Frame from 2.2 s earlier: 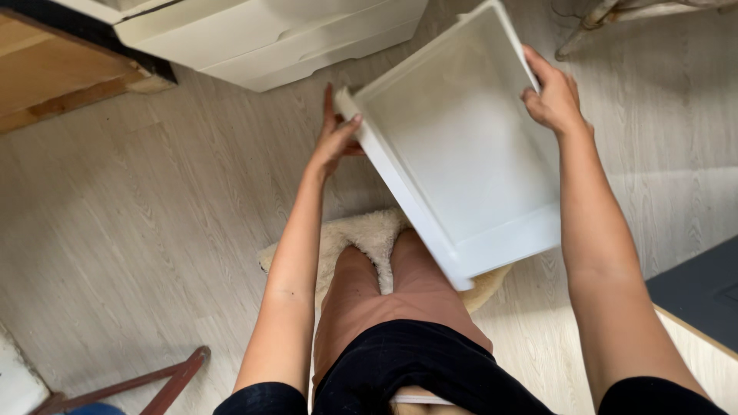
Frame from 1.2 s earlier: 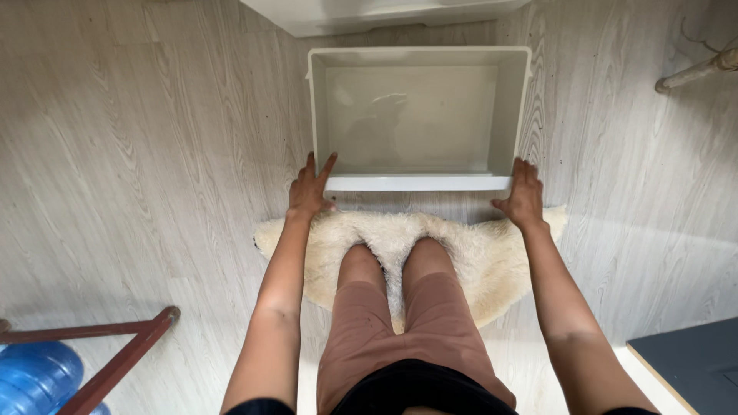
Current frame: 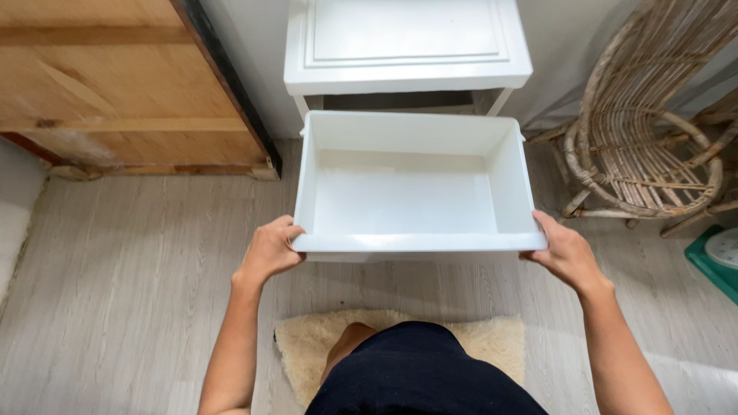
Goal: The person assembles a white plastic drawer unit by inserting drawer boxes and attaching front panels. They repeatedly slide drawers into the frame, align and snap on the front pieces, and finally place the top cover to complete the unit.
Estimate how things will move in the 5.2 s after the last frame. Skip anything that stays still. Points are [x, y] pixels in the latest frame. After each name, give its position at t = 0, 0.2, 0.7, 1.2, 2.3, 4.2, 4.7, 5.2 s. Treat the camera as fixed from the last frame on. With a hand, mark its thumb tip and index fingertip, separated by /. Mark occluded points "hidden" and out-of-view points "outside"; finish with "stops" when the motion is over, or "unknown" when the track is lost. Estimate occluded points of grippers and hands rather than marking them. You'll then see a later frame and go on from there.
white plastic drawer: [415, 184] [409, 171] [417, 165] [413, 168] [405, 139] [378, 159] hidden hidden
white plastic drawer unit: [406, 63] [406, 63] [406, 63] [406, 63] [408, 122] [429, 150] [480, 212] [489, 251]
left hand: [300, 249]/[304, 236] [295, 237]/[296, 217] [310, 211]/[311, 187] [296, 206]/[299, 180] [319, 133]/[284, 101] [454, 177]/[393, 162] [411, 172]/[371, 130] [359, 225]/[356, 216]
right hand: [521, 255]/[534, 210] [520, 230]/[529, 183] [524, 207]/[531, 159] [531, 198]/[533, 166] [497, 125]/[537, 83] [544, 82]/[547, 79] [558, 139]/[580, 153] [603, 222]/[559, 197]

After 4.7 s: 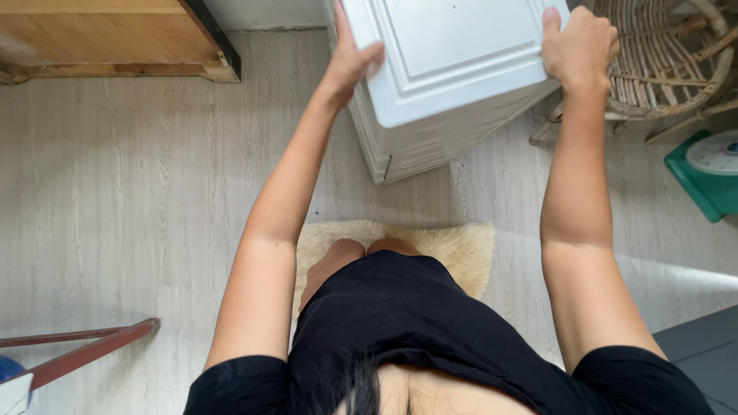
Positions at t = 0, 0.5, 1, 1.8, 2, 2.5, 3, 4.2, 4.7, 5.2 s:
white plastic drawer unit: [450, 78] [453, 115] [419, 118] [299, 78] [306, 88] [343, 50] [361, 32] [412, 24] [403, 35] [358, 9]
left hand: [382, 53]/[336, 5] [328, 120]/[327, 117] [312, 119]/[326, 110] [273, 139]/[222, 126] [247, 155]/[212, 137] [191, 29]/outside [308, 23]/outside outside outside [329, 99]/[261, 92]
right hand: [547, 10]/[569, 29] [582, 99]/[541, 81] [524, 122]/[538, 81] outside outside outside [463, 20]/outside outside [458, 74]/[499, 25] [397, 48]/[406, 16]

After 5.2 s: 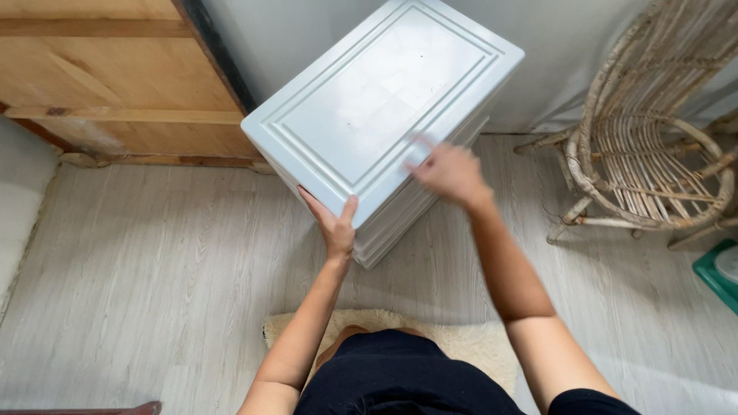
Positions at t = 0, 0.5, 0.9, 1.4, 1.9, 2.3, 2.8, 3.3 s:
white plastic drawer: [424, 187] [413, 175] [398, 137] [394, 143] [401, 133] [398, 125] [397, 128] [393, 122]
white plastic drawer unit: [386, 129] [380, 126] [395, 108] [396, 111] [408, 103] [404, 101] [401, 95] [396, 93]
left hand: [356, 198]/[300, 187] [311, 179]/[269, 158] [276, 94]/[277, 99] [288, 90]/[278, 70] [299, 88]/[286, 67] [303, 86]/[282, 66] [338, 143]/[312, 101] [353, 194]/[329, 152]
right hand: [417, 159]/[426, 134] [507, 64]/[512, 62] [527, 82]/[535, 83] [488, 142]/[510, 98] [491, 135]/[522, 85] [486, 136]/[520, 81] [463, 149]/[501, 101] [435, 194]/[459, 158]

